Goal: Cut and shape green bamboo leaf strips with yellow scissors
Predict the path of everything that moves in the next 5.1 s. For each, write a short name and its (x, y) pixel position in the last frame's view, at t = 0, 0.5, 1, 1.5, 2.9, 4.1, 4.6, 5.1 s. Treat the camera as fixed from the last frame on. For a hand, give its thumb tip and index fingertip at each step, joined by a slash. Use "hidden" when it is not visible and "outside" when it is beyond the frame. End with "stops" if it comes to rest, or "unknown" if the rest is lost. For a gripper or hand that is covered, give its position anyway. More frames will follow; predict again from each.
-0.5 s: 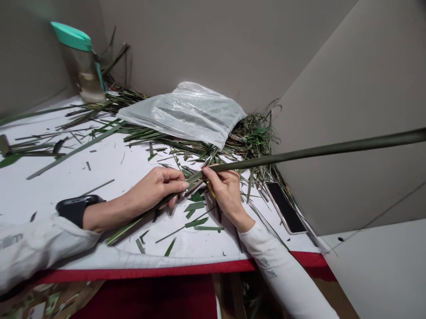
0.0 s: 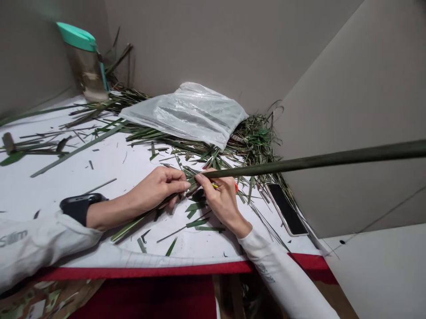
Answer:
long green bamboo leaf strip: (270, 167) (279, 144) (293, 159) (309, 164) (189, 217) (186, 131) (197, 136) (204, 152)
yellow and red handled scissors: (216, 187) (216, 187) (216, 187) (216, 187) hidden (226, 173) (235, 172) (232, 176)
left hand: (192, 185)/(182, 196) (193, 188)/(181, 196) (188, 182)/(175, 192) (182, 169)/(173, 180) (171, 154)/(170, 150) (197, 135)/(194, 139) (205, 136)/(206, 140) (211, 153)/(208, 150)
right hand: (199, 173)/(198, 186) (197, 174)/(199, 188) (210, 166)/(207, 175) (216, 163)/(212, 175) (205, 172)/(198, 151) (226, 174)/(226, 163) (219, 179)/(220, 164) (220, 177)/(219, 171)

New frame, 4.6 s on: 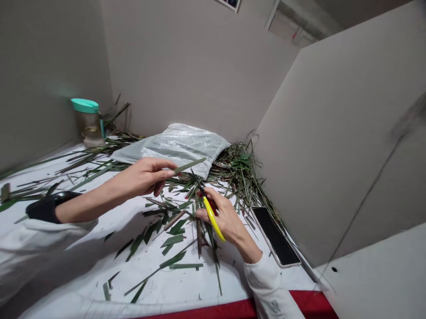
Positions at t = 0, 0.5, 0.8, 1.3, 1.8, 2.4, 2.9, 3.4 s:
long green bamboo leaf strip: (170, 173) (179, 186) (178, 186) (177, 188) (175, 192) (172, 196) (187, 205) (191, 192)
yellow and red handled scissors: (206, 202) (203, 206) (206, 204) (205, 204) (201, 214) stops
left hand: (176, 173)/(180, 174) (181, 187)/(185, 182) stops
right hand: (192, 210)/(196, 195) (192, 208)/(194, 202) (194, 208)/(197, 203) (193, 205)/(199, 210) (194, 208)/(202, 221) (200, 213)/(198, 209) (195, 203)/(192, 207) (220, 187)/(218, 190)

